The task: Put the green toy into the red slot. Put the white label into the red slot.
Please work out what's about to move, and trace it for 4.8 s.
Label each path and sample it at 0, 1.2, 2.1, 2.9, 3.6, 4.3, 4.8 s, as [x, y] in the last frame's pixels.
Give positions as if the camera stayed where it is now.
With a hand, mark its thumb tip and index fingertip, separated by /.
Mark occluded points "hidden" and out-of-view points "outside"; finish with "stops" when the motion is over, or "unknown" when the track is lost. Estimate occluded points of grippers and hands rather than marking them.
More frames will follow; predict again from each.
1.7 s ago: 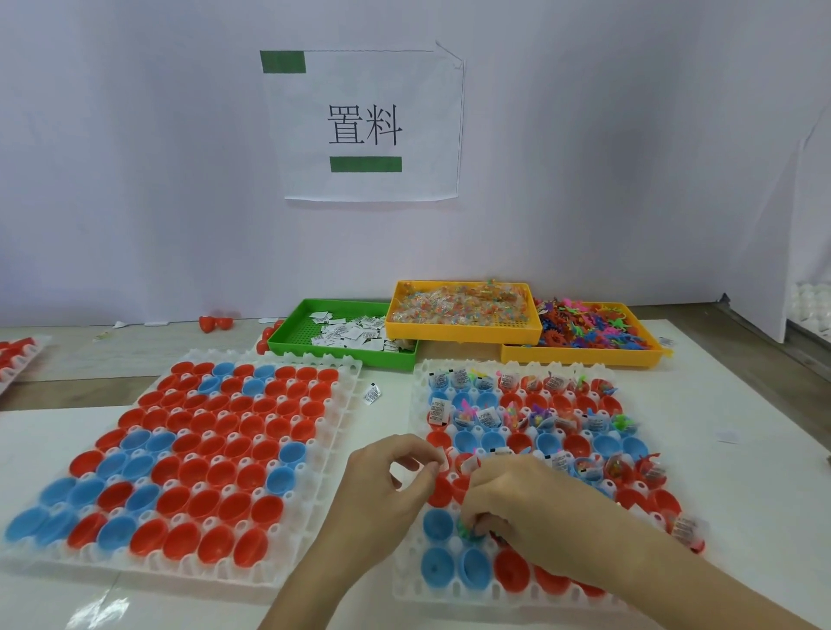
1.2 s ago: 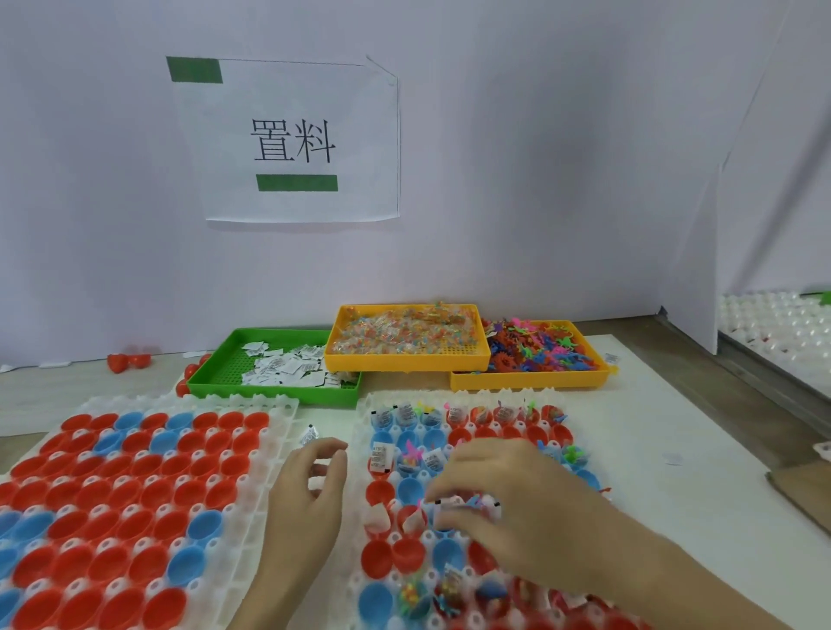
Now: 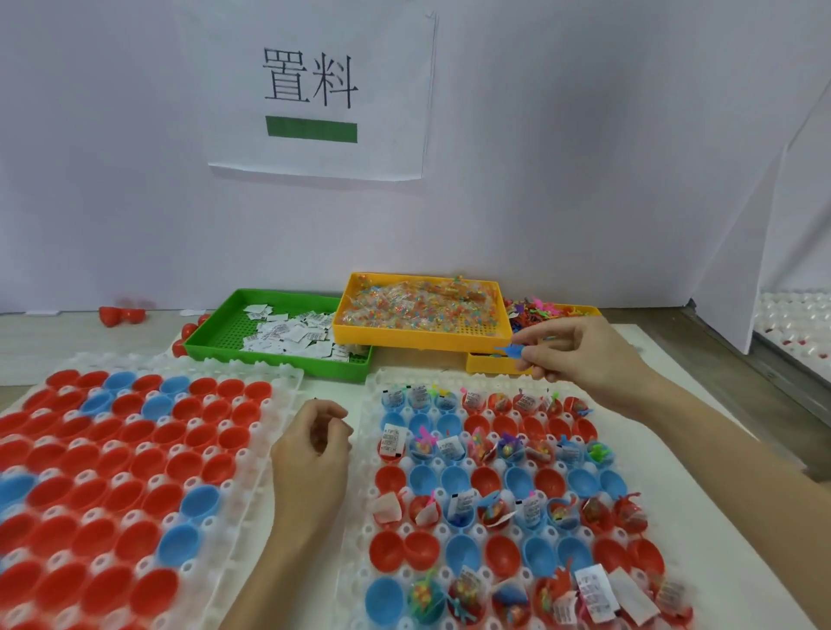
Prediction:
small blue toy: [512, 351] [383, 599] stops
small clear bead packet: hidden hidden [438, 295] [370, 432] [376, 601] stops
left hand: [334, 424]/[351, 416] [344, 444]/[364, 439] [335, 433]/[354, 425] [348, 427]/[360, 409] [325, 431]/[347, 422] stops
right hand: [522, 352]/[512, 342] [395, 378]/[391, 381] [437, 291]/[431, 295] [379, 414]/[375, 420] [373, 578]/[377, 590] [377, 583]/[366, 598] [370, 588]/[363, 602]

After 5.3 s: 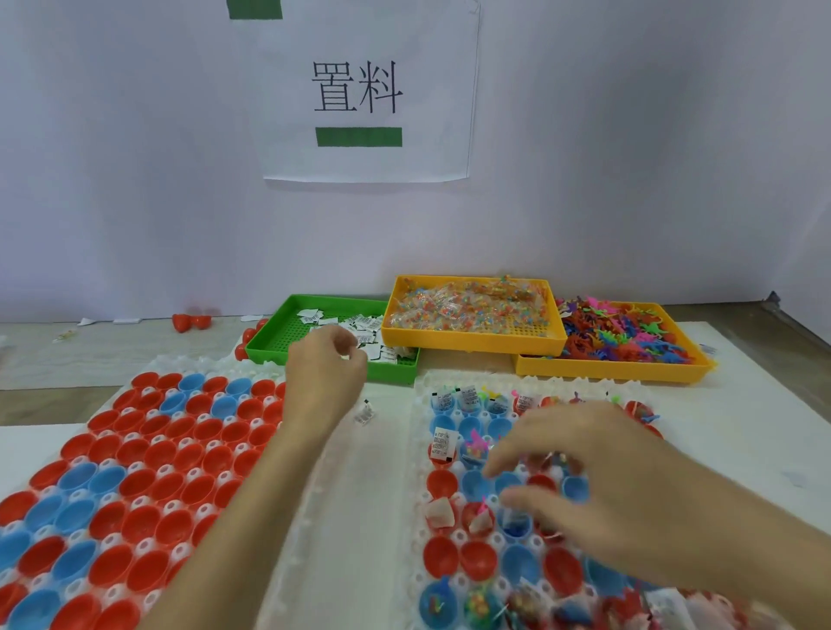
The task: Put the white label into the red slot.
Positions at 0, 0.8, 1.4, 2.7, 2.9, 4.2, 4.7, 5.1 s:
small white label: hidden hidden [353, 311] outside outside outside stops
left hand: [349, 345]/[356, 339] [360, 322]/[358, 337] [346, 305]/[349, 322] [442, 610]/[460, 623] [444, 610]/outside [379, 518]/[398, 514] [374, 529]/[387, 519] [376, 529]/[394, 508]
right hand: [389, 467]/[376, 445] [618, 404]/[607, 391] [629, 413]/[616, 407] [780, 515]/[754, 501] [777, 517]/[747, 504] [751, 514]/[724, 506] [748, 517]/[729, 500] [745, 529]/[721, 490]

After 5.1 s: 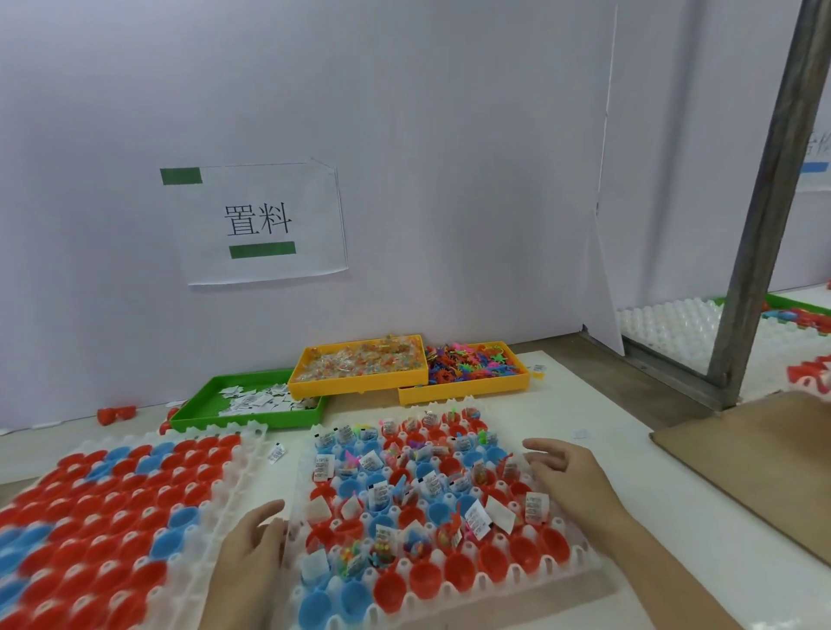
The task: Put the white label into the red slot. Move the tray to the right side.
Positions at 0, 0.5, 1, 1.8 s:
flat brown cardboard sheet: [766, 461] [766, 461] [766, 461] [808, 540]
left hand: [277, 518]/[292, 502] [280, 524]/[296, 513] stops
right hand: [536, 464]/[521, 443] [632, 485]/[642, 463] [639, 489]/[657, 475] [593, 487]/[580, 474]

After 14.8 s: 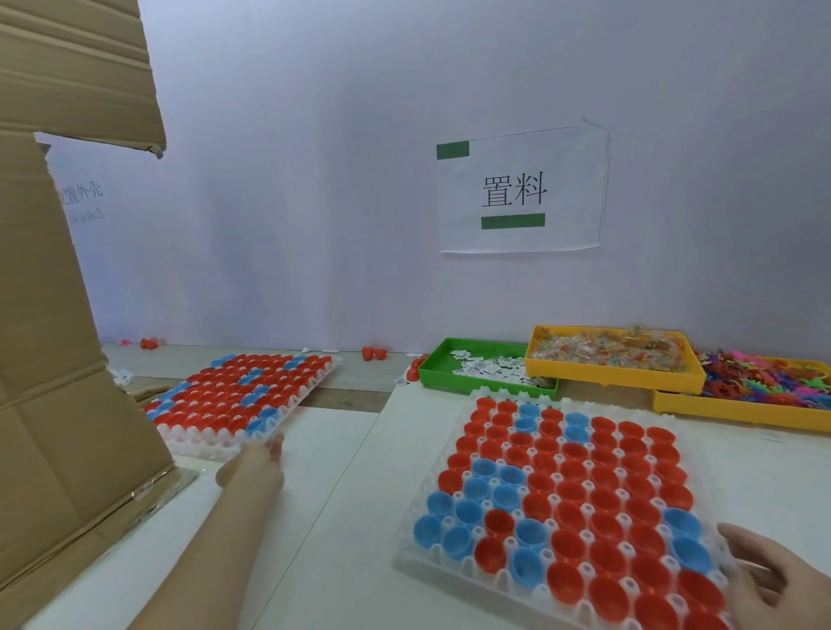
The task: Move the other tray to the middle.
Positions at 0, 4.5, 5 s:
egg tray of empty red and blue shells: [571, 500] [602, 500] [602, 500]
egg tray of empty red and blue shells: [238, 396] [369, 430] [369, 430]
left hand: [257, 436]/[233, 426] [483, 418]/[492, 404] [468, 420]/[485, 414]
right hand: [702, 566]/[704, 536] [781, 468]/[763, 452] [736, 379]/[732, 370]

